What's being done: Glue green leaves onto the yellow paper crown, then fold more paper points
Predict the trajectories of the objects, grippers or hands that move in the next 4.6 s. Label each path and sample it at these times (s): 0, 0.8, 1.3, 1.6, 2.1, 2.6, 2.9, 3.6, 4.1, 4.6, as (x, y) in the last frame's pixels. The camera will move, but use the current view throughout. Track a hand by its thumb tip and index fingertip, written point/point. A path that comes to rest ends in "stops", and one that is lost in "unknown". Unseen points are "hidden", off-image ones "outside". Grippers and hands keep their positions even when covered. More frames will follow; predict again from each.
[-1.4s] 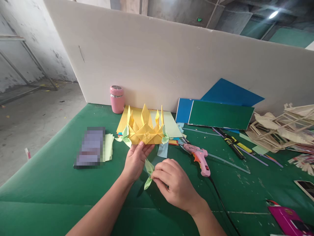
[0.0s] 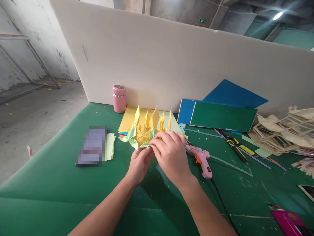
folded green paper leaf: (151, 140) (153, 141) (153, 142) (153, 143) (157, 147) (157, 147) (156, 145) (155, 147) (155, 147) (156, 144)
left hand: (152, 146)/(150, 145) (150, 144)/(152, 143) (155, 146)/(153, 138) (156, 147)/(153, 136) (158, 149)/(155, 138) (159, 149)/(155, 139) (157, 148)/(152, 139) (159, 150)/(156, 142) (160, 151)/(157, 141) (158, 149)/(154, 138)
right hand: (154, 141)/(151, 145) (159, 138)/(154, 141) (158, 138)/(153, 143) (158, 139)/(153, 144) (166, 140)/(168, 136) (167, 142)/(170, 138) (161, 142)/(169, 136) (162, 140)/(170, 136) (160, 142)/(168, 136) (166, 143)/(168, 136)

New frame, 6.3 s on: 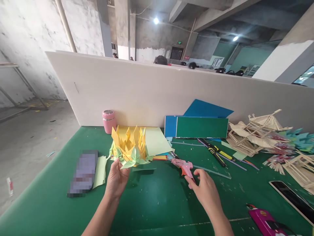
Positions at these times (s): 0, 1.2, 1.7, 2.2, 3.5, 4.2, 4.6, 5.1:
yellow paper crown: (129, 148) (136, 119) (136, 125) (135, 130) stops
light blue paper strip: hidden (141, 215) (144, 215) (144, 215) (161, 225) (172, 220) stops
pink hot glue gun: (185, 168) (185, 168) (185, 168) (185, 168) (193, 160) stops
large yellow paper sheet: (123, 133) (123, 133) (123, 133) (123, 133) (123, 133) (123, 133) (123, 133) (154, 142)
light green paper sheet: (156, 141) (156, 141) (156, 141) (156, 141) (156, 141) (156, 141) (156, 137) (156, 129)
left hand: (120, 156)/(119, 147) (127, 127)/(128, 122) unknown
right hand: (188, 173)/(195, 177) (141, 201)/(131, 196) (158, 182)/(144, 183) (158, 176)/(151, 175) (192, 161)/(194, 161) (169, 155)/(161, 151) (161, 150)/(159, 152) (164, 136)/(160, 138)

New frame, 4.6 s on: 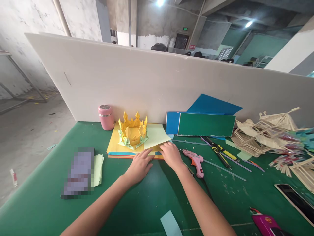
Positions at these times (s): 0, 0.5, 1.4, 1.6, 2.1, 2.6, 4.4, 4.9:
large yellow paper sheet: (128, 148) (154, 140) (150, 131) (149, 129) (147, 128) (150, 132) (138, 201) (136, 201)
small yellow paper sheets: hidden hidden (153, 140) (153, 137) (154, 154) (167, 168) stops
light green paper sheet: (156, 135) (156, 127) (153, 124) (151, 122) (148, 119) (152, 124) (147, 133) (147, 133)
left hand: (150, 163)/(155, 159) (149, 157)/(151, 153) (147, 156)/(144, 142) (147, 155)/(144, 141) (135, 156)/(142, 141) (136, 157)/(142, 141) (108, 158)/(129, 169) (125, 181)/(125, 174)
right hand: (161, 149)/(159, 150) (164, 135)/(160, 136) (159, 144)/(152, 141) (158, 142)/(152, 142) (168, 164)/(157, 167) (140, 142)/(145, 130) (171, 176)/(172, 180) (165, 185)/(158, 166)

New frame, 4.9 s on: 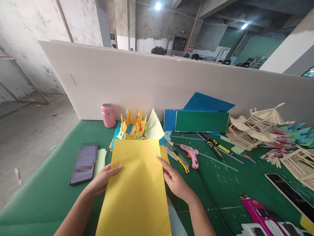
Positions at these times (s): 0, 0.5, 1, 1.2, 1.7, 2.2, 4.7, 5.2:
large yellow paper sheet: (136, 187) (132, 174) (135, 183) (131, 191) (131, 196) (135, 193) (166, 183) (163, 181)
light green paper sheet: (154, 126) (154, 126) (154, 126) (154, 126) (149, 126) (159, 127) (156, 135) (156, 135)
left hand: (126, 168)/(126, 164) (119, 172)/(121, 166) (112, 162)/(125, 165) (127, 176)/(130, 170) (127, 175)/(129, 170) (138, 141)/(140, 139) (132, 159)/(129, 158) (131, 164)/(130, 165)
right hand: (162, 173)/(156, 157) (158, 170)/(152, 174) (157, 166)/(167, 175) (150, 168)/(158, 175) (148, 140)/(150, 130) (162, 139)/(162, 135) unknown

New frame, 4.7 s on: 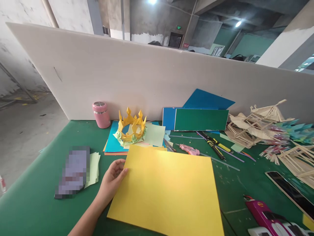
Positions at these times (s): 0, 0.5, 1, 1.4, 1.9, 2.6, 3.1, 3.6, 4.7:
large yellow paper sheet: (168, 191) (164, 187) (152, 189) (153, 196) (147, 193) (147, 192) (146, 193) (142, 192) (139, 191)
left hand: (129, 166)/(125, 163) (128, 170)/(127, 171) (132, 174)/(131, 177) (140, 184)/(137, 182) (134, 181)/(124, 170) (136, 181)/(137, 178) (134, 180)/(138, 177) (131, 177)/(134, 174) (125, 177)/(131, 171)

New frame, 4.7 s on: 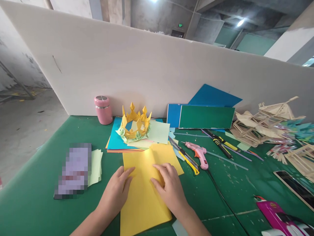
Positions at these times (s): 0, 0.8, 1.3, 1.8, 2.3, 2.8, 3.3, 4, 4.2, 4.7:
yellow utility knife: (188, 161) (188, 161) (188, 161) (188, 161) (188, 161) (188, 161) (188, 161) (185, 155) (186, 156) (189, 171)
large yellow paper sheet: (144, 190) (143, 191) (144, 191) (143, 191) (142, 191) (142, 188) (139, 182) (130, 179) (119, 187) (127, 182)
left hand: (130, 175)/(136, 169) (130, 176)/(136, 169) (130, 175)/(136, 169) (130, 175)/(135, 168) (130, 177)/(135, 168) (128, 176)/(133, 165) (127, 172)/(130, 161) (125, 183)/(119, 164) (114, 197)/(104, 174) (120, 192)/(113, 171)
right hand: (154, 177)/(152, 166) (160, 177)/(160, 180) (160, 178)/(153, 162) (158, 181)/(153, 152) (161, 189)/(155, 160) (172, 212)/(155, 194) (157, 186)/(158, 191) (189, 160)/(184, 154) (191, 161)/(186, 154) (195, 177)/(193, 166)

